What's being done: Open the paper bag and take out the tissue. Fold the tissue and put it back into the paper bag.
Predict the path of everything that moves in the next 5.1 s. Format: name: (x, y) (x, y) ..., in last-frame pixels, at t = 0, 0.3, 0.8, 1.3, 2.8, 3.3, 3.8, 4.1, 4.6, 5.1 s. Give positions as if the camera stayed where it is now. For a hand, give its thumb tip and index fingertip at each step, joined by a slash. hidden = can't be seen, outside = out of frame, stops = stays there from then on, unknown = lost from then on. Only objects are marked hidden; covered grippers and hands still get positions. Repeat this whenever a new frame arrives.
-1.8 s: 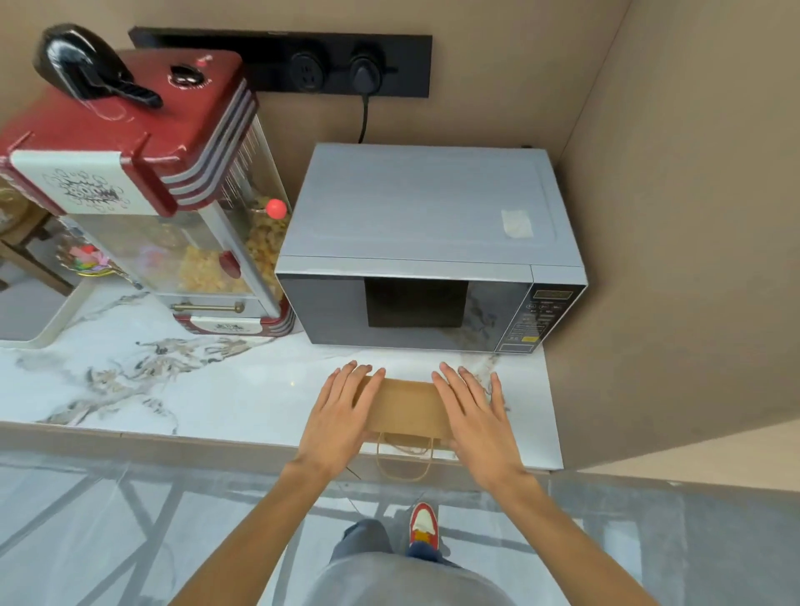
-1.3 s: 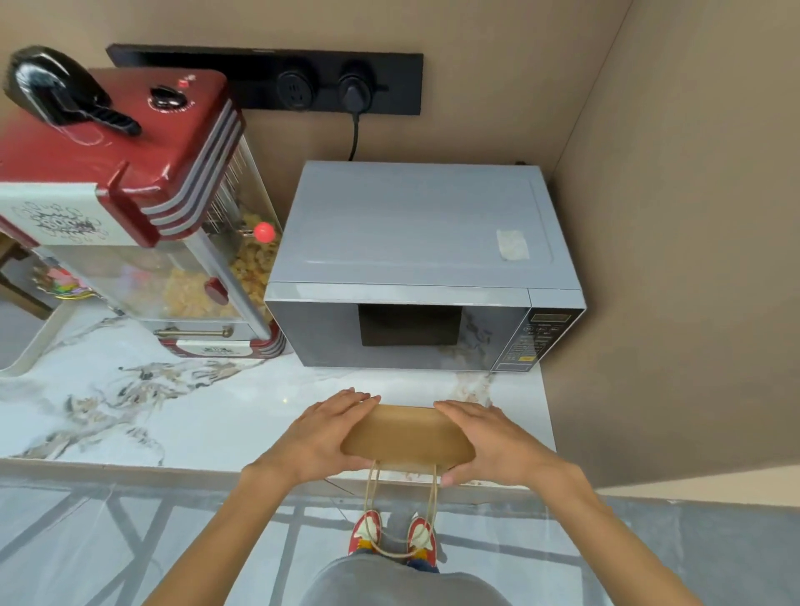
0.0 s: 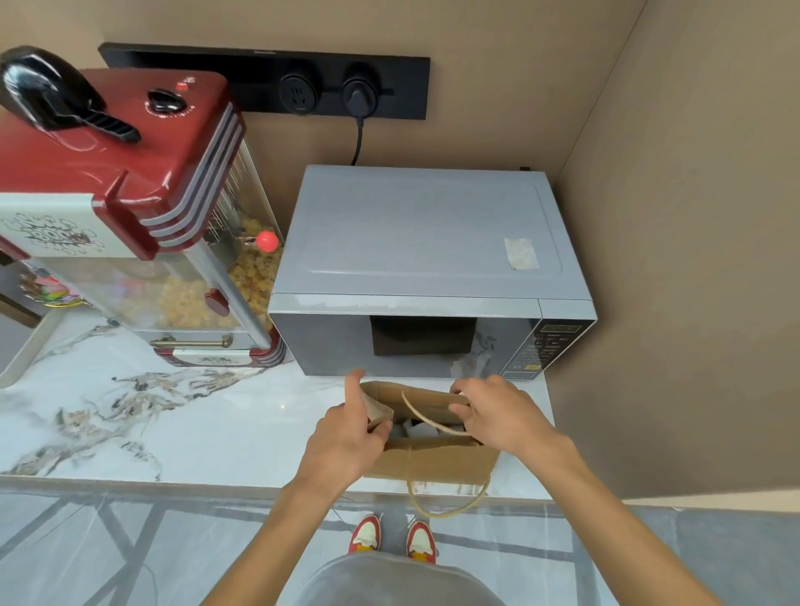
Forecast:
brown paper bag: (428, 440) (428, 436) (423, 428) (427, 434) (421, 441) (418, 434) (423, 444) (428, 461) (457, 474) (457, 474)
white tissue: (422, 430) (422, 430) (422, 430) (403, 440) (411, 461) (401, 438) (435, 421) (462, 395) (483, 345) (502, 304)
left hand: (389, 417)/(361, 365) (381, 410)/(355, 357) (364, 424)/(354, 366) (351, 428)/(342, 361) (370, 429)/(359, 356) (362, 411)/(351, 346) (379, 405)/(366, 342) (361, 394)/(363, 332) (371, 309)/(391, 307) (399, 254)/(415, 260)
right hand: (452, 401)/(454, 398) (474, 417)/(493, 404) (442, 453)/(438, 451) (466, 450)/(450, 415) (424, 447)/(424, 434) (429, 425)/(445, 434) (470, 405)/(499, 421) (519, 354)/(509, 354) (586, 272)/(531, 275) (633, 236)/(567, 232)

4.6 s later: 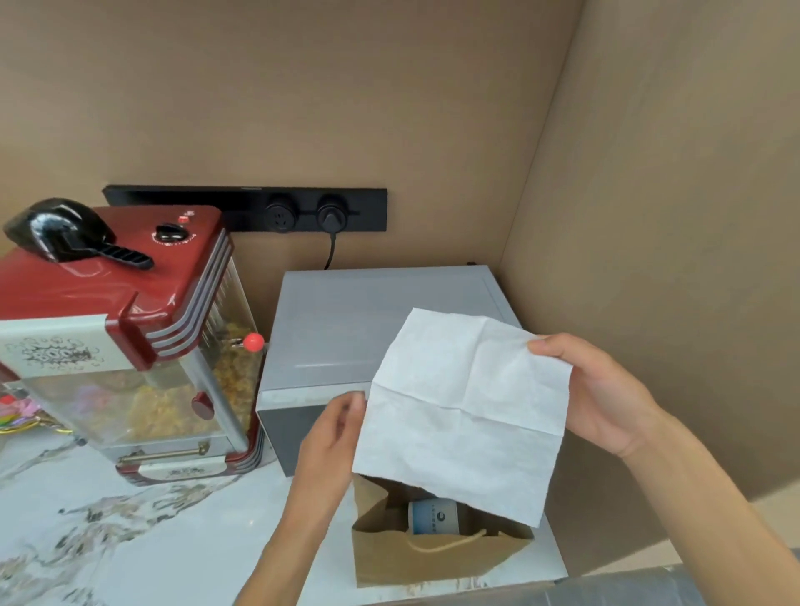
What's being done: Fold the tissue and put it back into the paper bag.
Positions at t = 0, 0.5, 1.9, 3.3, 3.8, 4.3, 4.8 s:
white tissue: (464, 410) (470, 376) (447, 354) (461, 301) (466, 340) (438, 357) (462, 358)
left hand: (362, 394)/(379, 390) (389, 345)/(401, 348) (398, 302)/(421, 295) (384, 294)/(410, 272) (368, 298)/(394, 302) (412, 297)/(413, 313) (383, 253)/(403, 247)
right hand: (529, 346)/(490, 352) (554, 317)/(510, 317) (495, 327)/(469, 314) (542, 291)/(520, 270) (568, 311)/(569, 324) (559, 285)/(523, 277) (479, 320)/(473, 336)

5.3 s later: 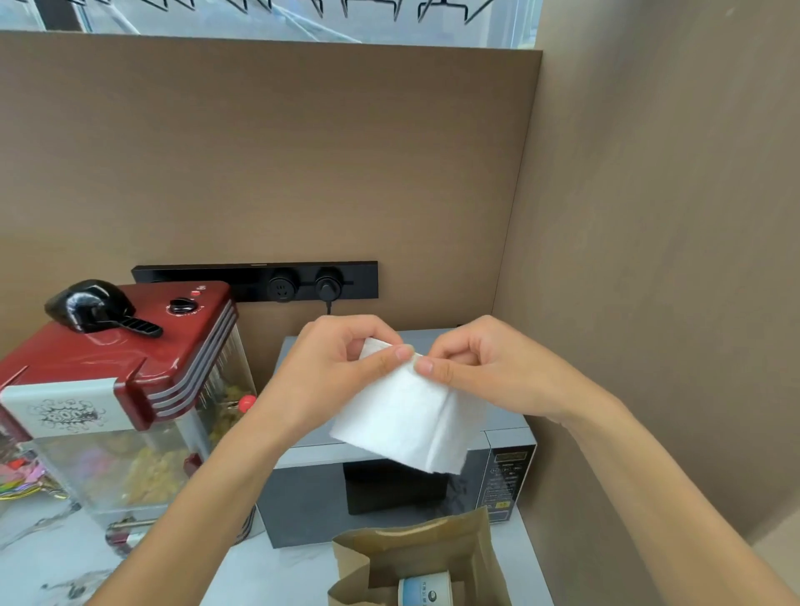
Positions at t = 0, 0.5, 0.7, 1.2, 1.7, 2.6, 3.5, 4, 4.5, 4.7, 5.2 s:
white tissue: (408, 412) (412, 397) (424, 356) (424, 386) (431, 381) (419, 363) (437, 362) (428, 368) (414, 346) (418, 339) (411, 341)
left hand: (412, 346)/(404, 361) (378, 301)/(374, 328) (325, 283)/(400, 322) (399, 334)/(422, 334) (413, 357)/(424, 349) (373, 344)/(380, 339) (408, 323)/(413, 331) (412, 330)/(415, 336) (405, 307)/(416, 316) (404, 305)/(420, 317) (385, 295)/(400, 331)
right hand: (413, 361)/(432, 392) (468, 377)/(463, 406) (481, 347)/(466, 376) (464, 366)/(442, 379) (454, 349)/(445, 354) (460, 334)/(443, 333) (471, 303)/(470, 289) (422, 336)/(429, 341) (428, 307)/(435, 318) (422, 304)/(408, 308) (427, 298)/(434, 346)

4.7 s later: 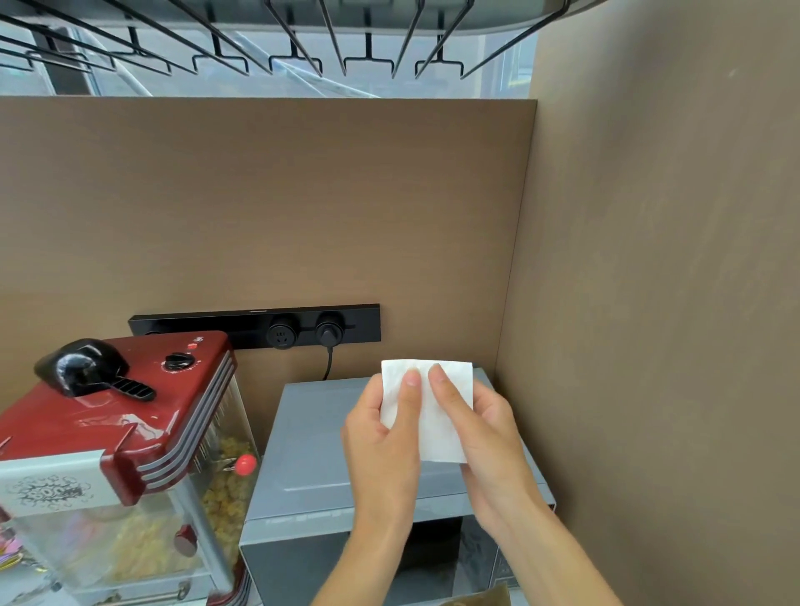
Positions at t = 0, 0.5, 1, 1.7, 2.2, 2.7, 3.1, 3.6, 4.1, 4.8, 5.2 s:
brown paper bag: (482, 598) (482, 598) (482, 598) (482, 598) (482, 598) (482, 598) (482, 598) outside outside outside outside
white tissue: (428, 410) (420, 414) (422, 438) (439, 542) (425, 593) (464, 570) outside outside outside outside outside
left hand: (410, 372)/(428, 384) (391, 364)/(407, 400) (395, 376)/(397, 420) (430, 484)/(427, 470) (410, 530)/(432, 535) (352, 548)/(371, 578) outside outside/(367, 588) outside/(362, 585) outside/(348, 592) outside/(349, 591)
right hand: (430, 374)/(415, 375) (435, 364)/(444, 415) (485, 371)/(476, 428) (444, 487)/(436, 512) (433, 537)/(415, 554) (497, 526)/(471, 539) outside outside outside outside outside

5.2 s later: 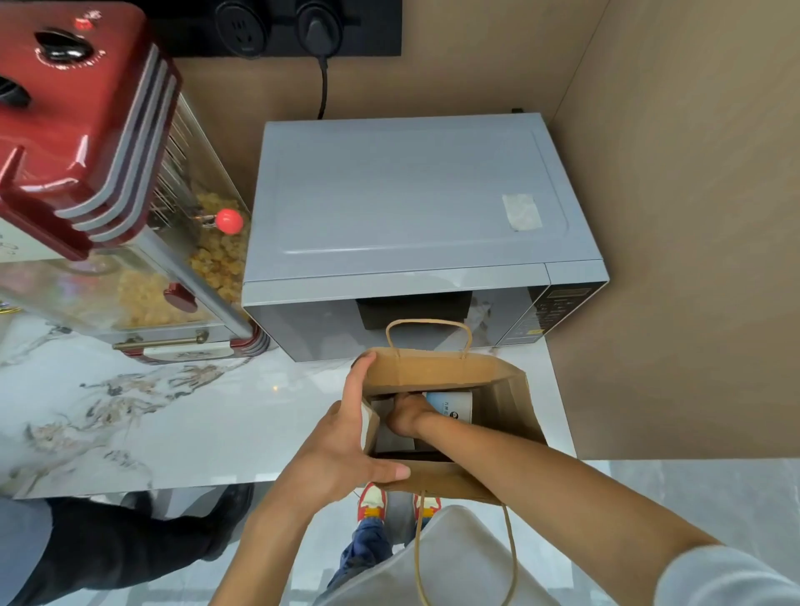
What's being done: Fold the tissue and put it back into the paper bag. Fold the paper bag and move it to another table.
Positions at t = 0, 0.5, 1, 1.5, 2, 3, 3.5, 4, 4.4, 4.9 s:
brown paper bag: (450, 425) (453, 419) (456, 416) (454, 416) (451, 415) (455, 417) (464, 426) (461, 415) (451, 432) (453, 446)
blue and white paper cup: (450, 406) (458, 436) (448, 420) (440, 416) (439, 417) (434, 425) (449, 424) (449, 424) (449, 424) hidden
left hand: (405, 468)/(370, 349) (412, 464)/(377, 347) (415, 466)/(386, 348) (413, 464)/(385, 350) (418, 460)/(392, 349) (418, 466)/(401, 353) (383, 385)/(368, 331) (364, 373)/(380, 384) (379, 377)/(392, 391) (391, 434)/(395, 420)
right hand: (384, 417)/(390, 400) (417, 424)/(414, 417) (469, 419)/(475, 413) (460, 418)/(467, 417) (451, 433)/(455, 416) (439, 448)/(444, 434) (569, 335)/(560, 361) (536, 384)/(511, 414) (536, 383)/(508, 405) (515, 431)/(516, 407)

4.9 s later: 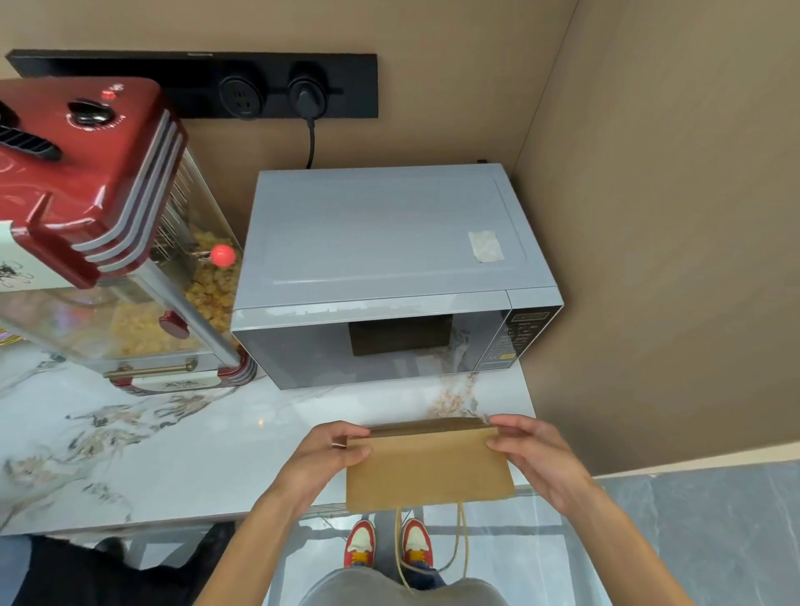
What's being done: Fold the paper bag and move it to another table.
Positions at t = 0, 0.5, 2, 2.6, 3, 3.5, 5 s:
brown paper bag: (429, 465) (422, 457) (413, 461) (417, 462) (419, 462) (424, 462) (413, 396)
left hand: (369, 453)/(373, 440) (384, 445)/(382, 429) (394, 429)/(391, 428) (371, 441)/(389, 432) (373, 431)/(388, 425) (387, 435)/(385, 439) (344, 373)/(332, 396)
right hand: (487, 448)/(488, 426) (451, 438)/(461, 425) (444, 439)/(428, 429) (460, 441)/(432, 427) (451, 435)/(456, 434) (454, 431)/(469, 442) (478, 370)/(479, 377)

